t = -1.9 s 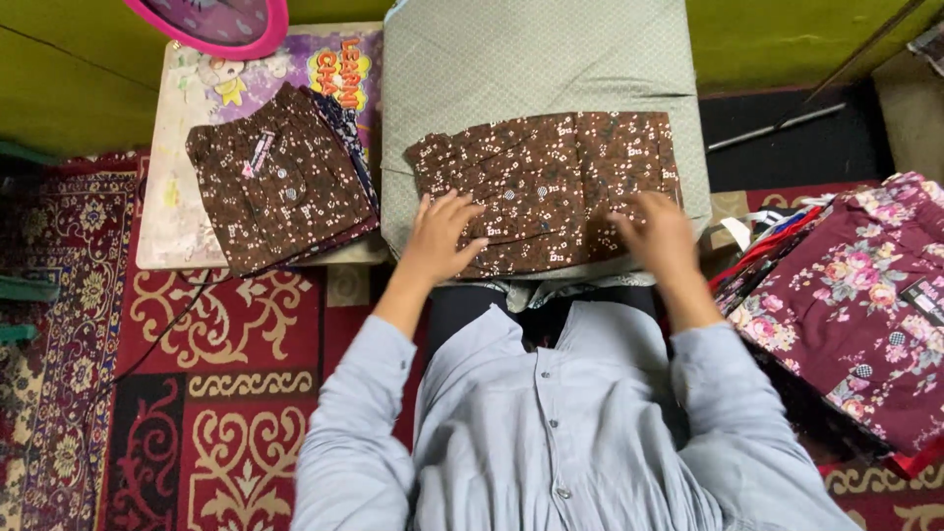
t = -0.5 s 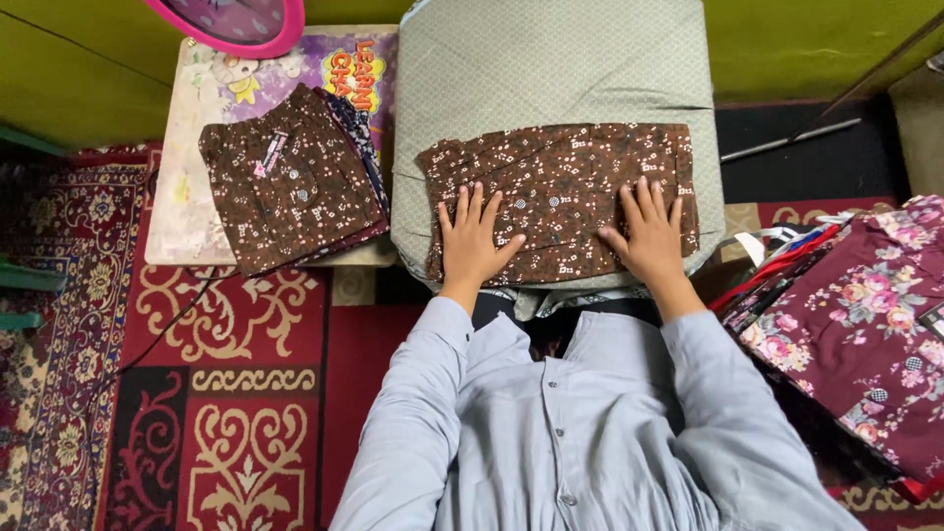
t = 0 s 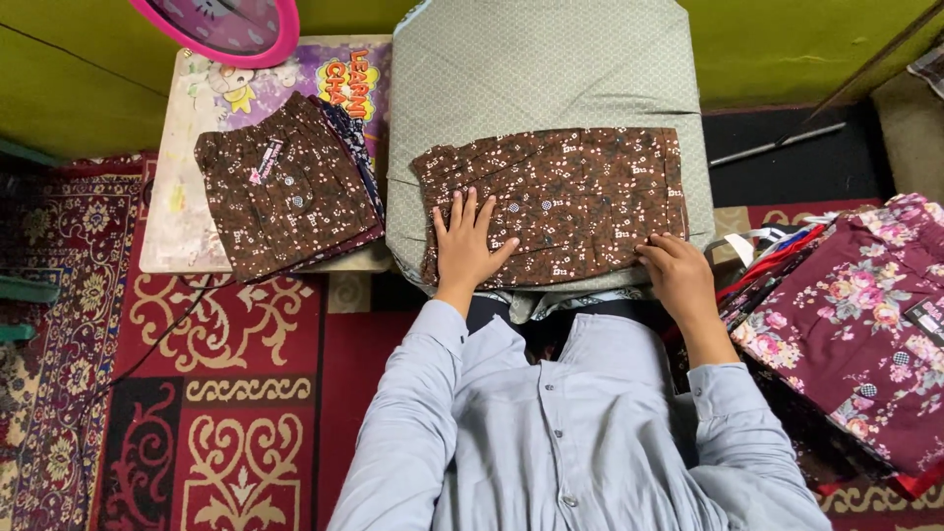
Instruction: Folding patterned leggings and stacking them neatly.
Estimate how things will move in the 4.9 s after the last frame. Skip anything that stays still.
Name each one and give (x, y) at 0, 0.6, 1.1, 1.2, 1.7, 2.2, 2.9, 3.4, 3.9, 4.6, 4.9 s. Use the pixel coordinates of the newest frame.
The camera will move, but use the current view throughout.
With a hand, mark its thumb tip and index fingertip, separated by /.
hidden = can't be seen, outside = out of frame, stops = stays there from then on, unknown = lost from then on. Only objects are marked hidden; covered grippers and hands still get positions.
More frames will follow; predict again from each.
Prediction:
left hand: (517, 242)/(493, 198) (499, 227)/(478, 186) (514, 251)/(493, 198) (513, 251)/(493, 197) (513, 251)/(492, 198) (512, 248)/(490, 198) (515, 249)/(494, 198) (516, 248)/(492, 199) (512, 252)/(492, 199) (514, 251)/(487, 200) (487, 238)/(461, 202)
right hand: (637, 257)/(636, 248) (521, 260)/(519, 247) (535, 247)/(555, 202) (535, 247)/(556, 203) (535, 247)/(555, 203) (516, 202)/(534, 163) (547, 263)/(567, 221) (504, 234)/(518, 190) (503, 198)/(526, 155) (634, 234)/(679, 210) (653, 204)/(666, 169)

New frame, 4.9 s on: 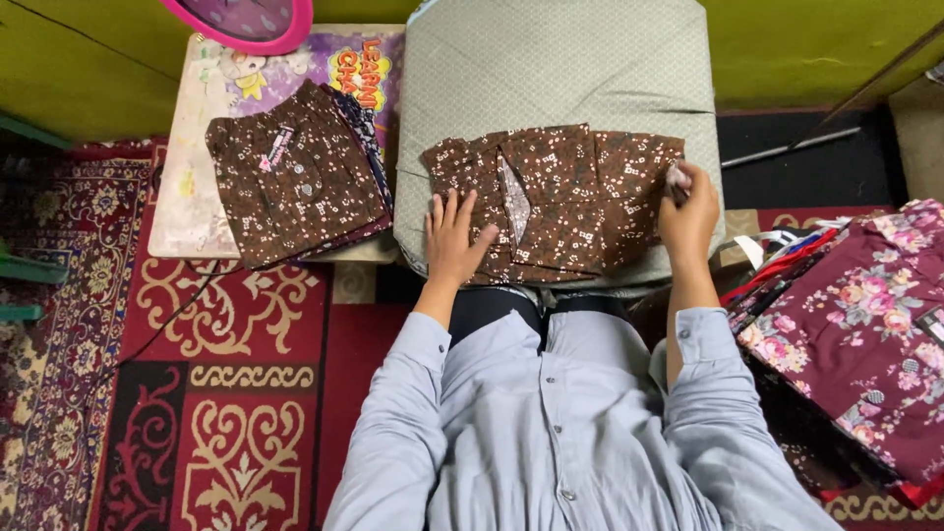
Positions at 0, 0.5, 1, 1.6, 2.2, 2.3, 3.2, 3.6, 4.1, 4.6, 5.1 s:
brown patterned leggings: (552, 202) (512, 200) (517, 196) (517, 196) (547, 149) (580, 104) (550, 185) (550, 185) (550, 185) (550, 185) (544, 195)
left hand: (498, 229)/(474, 192) (515, 251)/(477, 190) (519, 256)/(483, 195) (517, 201)/(505, 162) (530, 70)/(558, 63) unknown
right hand: (666, 201)/(680, 165) (530, 226)/(550, 183) (517, 169)/(549, 126) (579, 244)/(611, 212) (649, 179)/(640, 165) (688, 132)/(672, 123) (549, 205)/(560, 168) (555, 138)/(573, 124) (580, 196)/(576, 191) (563, 200)/(585, 168) (600, 234)/(600, 201)

